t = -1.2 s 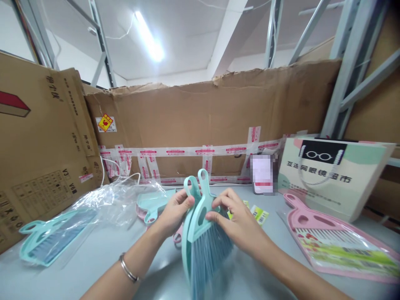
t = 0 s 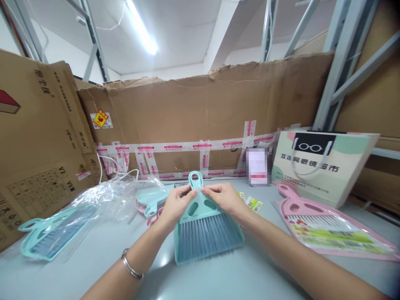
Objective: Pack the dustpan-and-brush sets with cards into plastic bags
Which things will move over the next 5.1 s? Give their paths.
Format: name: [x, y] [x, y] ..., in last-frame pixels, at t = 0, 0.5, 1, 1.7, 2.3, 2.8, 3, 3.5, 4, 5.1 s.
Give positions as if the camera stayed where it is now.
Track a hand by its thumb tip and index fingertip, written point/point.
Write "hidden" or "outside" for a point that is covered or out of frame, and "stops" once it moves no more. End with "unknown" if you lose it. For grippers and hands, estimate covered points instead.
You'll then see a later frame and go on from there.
teal dustpan: [206, 227] [206, 210] [204, 201] [201, 189] [198, 183] [211, 184] [211, 186] [200, 211] [201, 217] [210, 184]
teal hand brush: [204, 218] [206, 204] [202, 196] [199, 183] [195, 176] [208, 176] [207, 179] [195, 204] [198, 204] [206, 178]
green printed card: [250, 203] [250, 203] [248, 208] [206, 198] [204, 184] [218, 187] [219, 188] [205, 205] [208, 198] [217, 190]
clear plastic bag: hidden hidden hidden hidden hidden [121, 194] [134, 189] [166, 174] [187, 173] [198, 168]
left hand: [200, 189]/[204, 186] [195, 193]/[200, 191] [191, 187]/[194, 189] [182, 177]/[197, 185] [196, 190]/[189, 181] [162, 186]/[163, 177] [139, 194]/[142, 189] [160, 177]/[162, 179] [193, 192]/[196, 190] [203, 204]/[210, 199]
right hand: [198, 191]/[196, 193] [229, 177]/[228, 175] [238, 189]/[243, 187] [212, 189]/[218, 189] [229, 181]/[238, 179] [220, 188]/[221, 181] [220, 189]/[221, 182] [210, 201]/[208, 200] [208, 202]/[207, 198] [221, 192]/[224, 184]

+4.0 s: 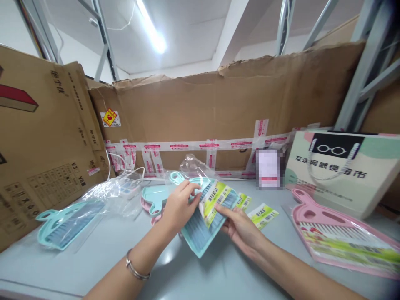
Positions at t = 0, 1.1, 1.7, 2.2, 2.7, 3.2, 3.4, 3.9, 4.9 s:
teal dustpan: [205, 218] [216, 185] [216, 189] [213, 190] [215, 199] [211, 185] [213, 185] [209, 178] [210, 168]
teal hand brush: [202, 205] [212, 179] [212, 183] [211, 183] [213, 192] [211, 178] [212, 178] [208, 172] [209, 166]
green printed card: [214, 201] [224, 193] [220, 195] [215, 198] [214, 200] [209, 183] [212, 181] [209, 180] [208, 182]
clear plastic bag: [193, 173] [204, 169] [208, 176] [210, 177] [213, 192] [210, 184] [211, 186] [208, 178] [209, 171]
left hand: [198, 193]/[201, 191] [208, 206]/[216, 201] [211, 198]/[199, 186] [204, 195]/[195, 181] [198, 195]/[196, 192] [197, 191]/[196, 193] [191, 182]/[194, 179] [194, 187]/[191, 186] [188, 187]/[176, 170]
right hand: [214, 204]/[212, 199] [227, 194]/[230, 186] [224, 197]/[227, 192] [231, 185]/[228, 179] [224, 195]/[225, 195] [225, 194]/[223, 191] [229, 189]/[231, 193] [229, 213]/[232, 168] [231, 190]/[245, 166]

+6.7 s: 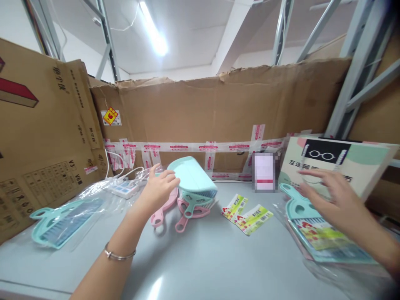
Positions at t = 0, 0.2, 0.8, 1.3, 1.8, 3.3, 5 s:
teal dustpan: [191, 176] [210, 201] [201, 205] [201, 226] [198, 236] [217, 242] [210, 232]
teal hand brush: [198, 198] hidden hidden hidden [222, 165] [216, 225] [209, 219]
left hand: [166, 184]/[177, 189] [184, 192]/[188, 203] [190, 183]/[193, 184] [197, 197]/[203, 195] [197, 204]/[201, 202] [208, 206]/[208, 207] [202, 203]/[200, 197]
right hand: [302, 183]/[297, 173] [233, 179]/[232, 166] [229, 186]/[215, 192] [202, 209]/[202, 213] [237, 158]/[233, 160] [207, 196]/[215, 205] [262, 223]/[260, 207]

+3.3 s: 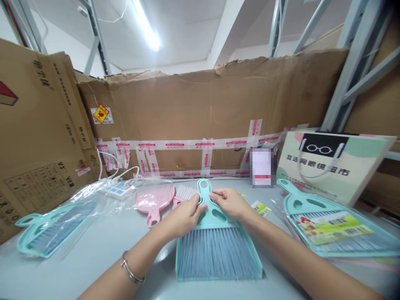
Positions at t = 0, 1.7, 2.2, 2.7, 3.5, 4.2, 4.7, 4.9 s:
teal dustpan: [216, 244] [207, 233] [203, 206] [206, 205] [208, 192] [213, 191] [207, 199] [208, 205]
teal hand brush: [214, 229] [205, 221] [201, 198] [203, 196] [203, 182] [207, 184] [201, 191] [201, 197]
green printed card: [259, 209] [255, 218] [281, 187] [209, 215] [210, 193] [215, 191] [210, 197] [209, 203]
clear plastic bag: [147, 192] [147, 192] [147, 192] [147, 192] [147, 192] [150, 191] [153, 179] [169, 173]
left hand: [206, 206]/[205, 207] [200, 202]/[198, 196] [194, 189]/[194, 193] [196, 187]/[199, 188] [203, 191]/[198, 180] [160, 193]/[148, 191] [154, 183]/[157, 184] [162, 176]/[166, 178]
right hand: [204, 196]/[213, 204] [261, 220]/[258, 204] [253, 175]/[250, 176] [213, 203]/[215, 207] [213, 190]/[212, 182] [217, 191]/[218, 182] [213, 194]/[212, 185] [211, 196]/[210, 190]

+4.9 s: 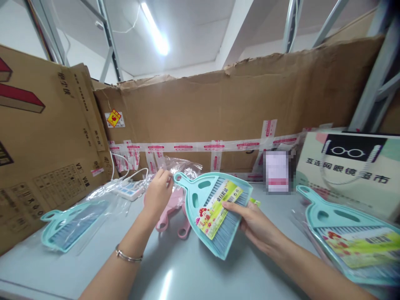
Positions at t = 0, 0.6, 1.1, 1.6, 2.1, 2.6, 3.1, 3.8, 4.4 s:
teal dustpan: [217, 209] [216, 208] [225, 200] [218, 196] [217, 203] [209, 187] [214, 181] [211, 172] [213, 171]
teal hand brush: [210, 201] [212, 196] [219, 187] [213, 187] [213, 192] [206, 180] [212, 174] [209, 166] [213, 168]
green printed card: [219, 208] [218, 204] [224, 196] [219, 196] [216, 200] [208, 184] [214, 181] [213, 177] [214, 186]
clear plastic bag: [177, 175] [191, 174] [204, 172] [209, 177] [211, 189] [208, 184] [213, 183] [209, 173] [213, 172]
left hand: [170, 178]/[174, 180] [197, 193]/[199, 194] [209, 203]/[215, 190] [213, 200]/[208, 192] [203, 196]/[202, 195] [198, 197]/[200, 183] [202, 193]/[193, 177] [198, 187]/[193, 183] [194, 186]/[183, 177]
right hand: [221, 201]/[219, 194] [220, 202]/[218, 192] [225, 197]/[225, 188] [227, 193]/[227, 189] [228, 193]/[224, 194] [229, 196]/[228, 189] [234, 191]/[236, 195] [235, 183]/[235, 190] [235, 187]/[237, 186]

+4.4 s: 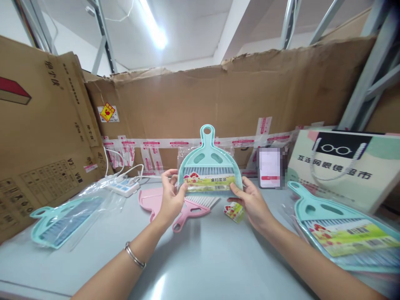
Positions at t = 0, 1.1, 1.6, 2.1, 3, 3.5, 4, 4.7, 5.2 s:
teal dustpan: [209, 167] hidden [349, 225] [344, 223] stops
teal hand brush: [208, 164] hidden [340, 212] [334, 212] stops
green printed card: [209, 182] hidden [359, 232] [357, 235] stops
clear plastic bag: [209, 168] hidden [349, 232] [345, 228] stops
pink dustpan: [152, 200] [152, 200] [152, 200] [155, 200] [231, 200] [188, 178] [172, 169] [189, 224] [210, 238]
pink brush with white bristles: [194, 207] [194, 207] [194, 207] [194, 207] [194, 207] [194, 207] [192, 214] [207, 221] [209, 224]
left hand: [189, 182]/[178, 173] [191, 179]/[189, 178] [174, 172]/[172, 170] [178, 197]/[177, 200] [198, 200]/[208, 203] [170, 167]/[171, 170] [153, 164]/[154, 162] [191, 181]/[199, 188] [202, 188]/[211, 195]

